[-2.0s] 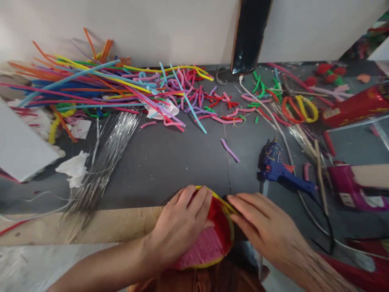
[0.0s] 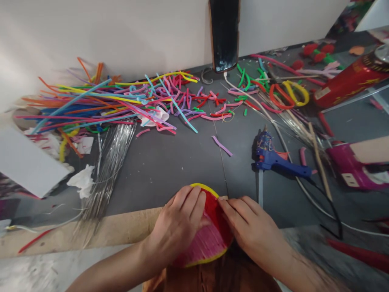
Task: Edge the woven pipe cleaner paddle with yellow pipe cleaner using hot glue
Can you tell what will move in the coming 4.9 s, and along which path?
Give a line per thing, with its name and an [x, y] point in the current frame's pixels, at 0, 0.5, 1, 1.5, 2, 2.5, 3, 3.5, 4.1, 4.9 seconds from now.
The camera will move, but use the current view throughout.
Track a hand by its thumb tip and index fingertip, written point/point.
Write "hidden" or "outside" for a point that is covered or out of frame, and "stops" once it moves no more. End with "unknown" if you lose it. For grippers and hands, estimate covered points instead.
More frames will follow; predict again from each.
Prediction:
pink and red woven paddle with yellow edge: [203, 229] [202, 231] [202, 233] [203, 233] [202, 237] [201, 238] [189, 229] [186, 216] stops
left hand: [208, 217]/[205, 194] [208, 217]/[209, 190] [208, 216]/[214, 193] [209, 214]/[215, 195] [214, 218]/[222, 200] [210, 211]/[221, 199] [195, 200]/[199, 187] [189, 187]/[188, 174] [187, 189]/[194, 173] [190, 189]/[192, 169]
right hand: [231, 215]/[218, 199] [232, 215]/[218, 203] [239, 221]/[223, 210] [237, 223]/[221, 209] [241, 224]/[227, 209] [231, 247]/[223, 241] [217, 233]/[211, 229] [210, 193]/[203, 184] [209, 188]/[202, 180] [208, 189]/[200, 181]

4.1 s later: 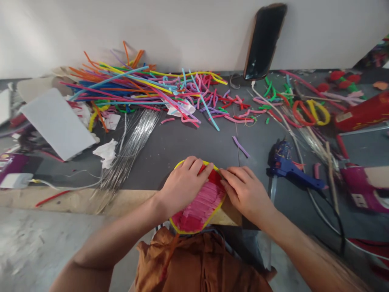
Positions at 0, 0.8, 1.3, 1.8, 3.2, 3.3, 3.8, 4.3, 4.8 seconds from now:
blue hot glue gun: [286, 166] [286, 166] [285, 163] [318, 168] [257, 176] [257, 176] [276, 179] [272, 165] [272, 165]
right hand: [225, 180]/[219, 171] [222, 181]/[215, 173] [292, 175]/[292, 151] [300, 178]/[304, 152] [252, 182]/[254, 195] [253, 181]/[255, 195] [266, 183]/[264, 174] [251, 178]/[235, 168] [231, 183]/[220, 175]

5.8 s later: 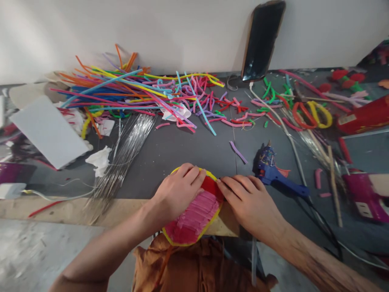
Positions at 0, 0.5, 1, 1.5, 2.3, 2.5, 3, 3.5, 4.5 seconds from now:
pink and red woven paddle with yellow edge: [195, 208] [195, 207] [194, 210] [194, 209] [186, 209] [186, 208] [187, 208] [190, 205] [205, 183]
left hand: [201, 187]/[204, 173] [198, 186]/[205, 172] [195, 186]/[210, 173] [196, 187]/[209, 174] [179, 199]/[174, 174] [181, 198]/[174, 175] [162, 185]/[166, 164] [178, 170]/[188, 162] [185, 155]/[186, 147]
right hand: [227, 195]/[217, 183] [227, 192]/[216, 183] [237, 195]/[220, 182] [230, 195]/[216, 183] [201, 190]/[196, 173] [200, 189]/[197, 173] [233, 180]/[225, 158] [246, 235]/[232, 220] [228, 193]/[217, 183]

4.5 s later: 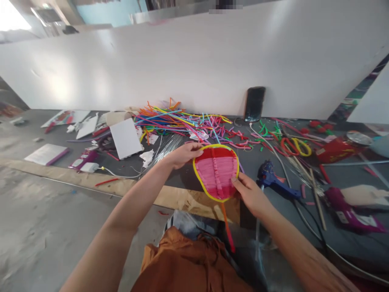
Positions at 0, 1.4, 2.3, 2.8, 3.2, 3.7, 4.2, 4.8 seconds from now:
pink and red woven paddle with yellow edge: [216, 172] [214, 184] [213, 185] [212, 181] [212, 179] [209, 180] [213, 185] [213, 182]
left hand: [207, 151]/[207, 150] [201, 142]/[195, 152] [180, 178]/[184, 177] [186, 198]/[192, 188] [186, 189]/[192, 178] [180, 186]/[185, 179] [200, 218]/[202, 195] [206, 229]/[213, 202]
right hand: [231, 177]/[225, 176] [226, 189]/[223, 188] [224, 198]/[220, 189] [200, 196]/[196, 183] [199, 197]/[195, 184] [203, 194]/[199, 179] [228, 211]/[221, 201] [233, 217]/[227, 208]

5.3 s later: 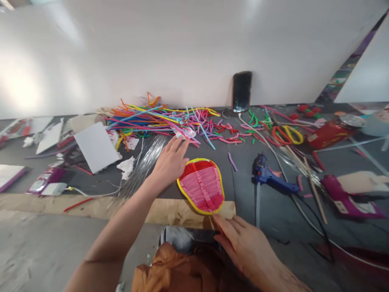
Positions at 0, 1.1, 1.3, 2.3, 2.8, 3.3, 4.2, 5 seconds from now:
pink and red woven paddle with yellow edge: [202, 186] [202, 186] [202, 186] [202, 186] [202, 186] [202, 186] [203, 186] [202, 196]
yellow pipe cleaner: hidden hidden [214, 99] [169, 131] [195, 164] [222, 164] [275, 173] [252, 173]
left hand: [185, 158]/[188, 141] [219, 106]/[220, 109] [219, 91]/[218, 96] [139, 139]/[157, 140] [172, 188]/[180, 185] [205, 165]/[205, 160] [192, 164]/[195, 157] [198, 172]/[199, 163]
right hand: [220, 228]/[214, 217] [249, 199]/[245, 191] [257, 198]/[249, 190] unknown

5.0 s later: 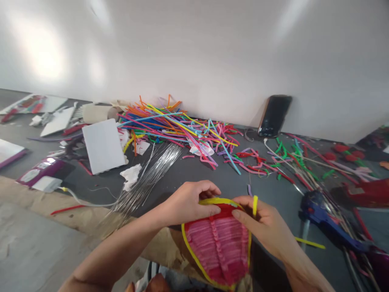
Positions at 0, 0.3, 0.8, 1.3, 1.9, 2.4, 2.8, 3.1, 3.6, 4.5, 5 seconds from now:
yellow pipe cleaner: [299, 240] [297, 238] [287, 217] [273, 211] [274, 211] [283, 227] [240, 231] [245, 226] [223, 241] [216, 249] [221, 260]
left hand: [219, 211]/[220, 197] [217, 204]/[218, 205] [210, 198]/[213, 196] [207, 198]/[212, 200] [209, 200]/[218, 199] [207, 201]/[220, 203] [210, 203]/[215, 205] [214, 205]/[217, 204] [200, 202]/[209, 202] [202, 206]/[206, 210] [202, 206]/[204, 211]
right hand: [234, 211]/[227, 206] [233, 211]/[227, 208] [241, 202]/[232, 199] [231, 202]/[224, 200] [232, 203]/[223, 201] [236, 211]/[226, 204] [250, 247]/[239, 229] [253, 236]/[244, 224] [244, 276]/[224, 251] [229, 280]/[215, 256] outside/[222, 274]

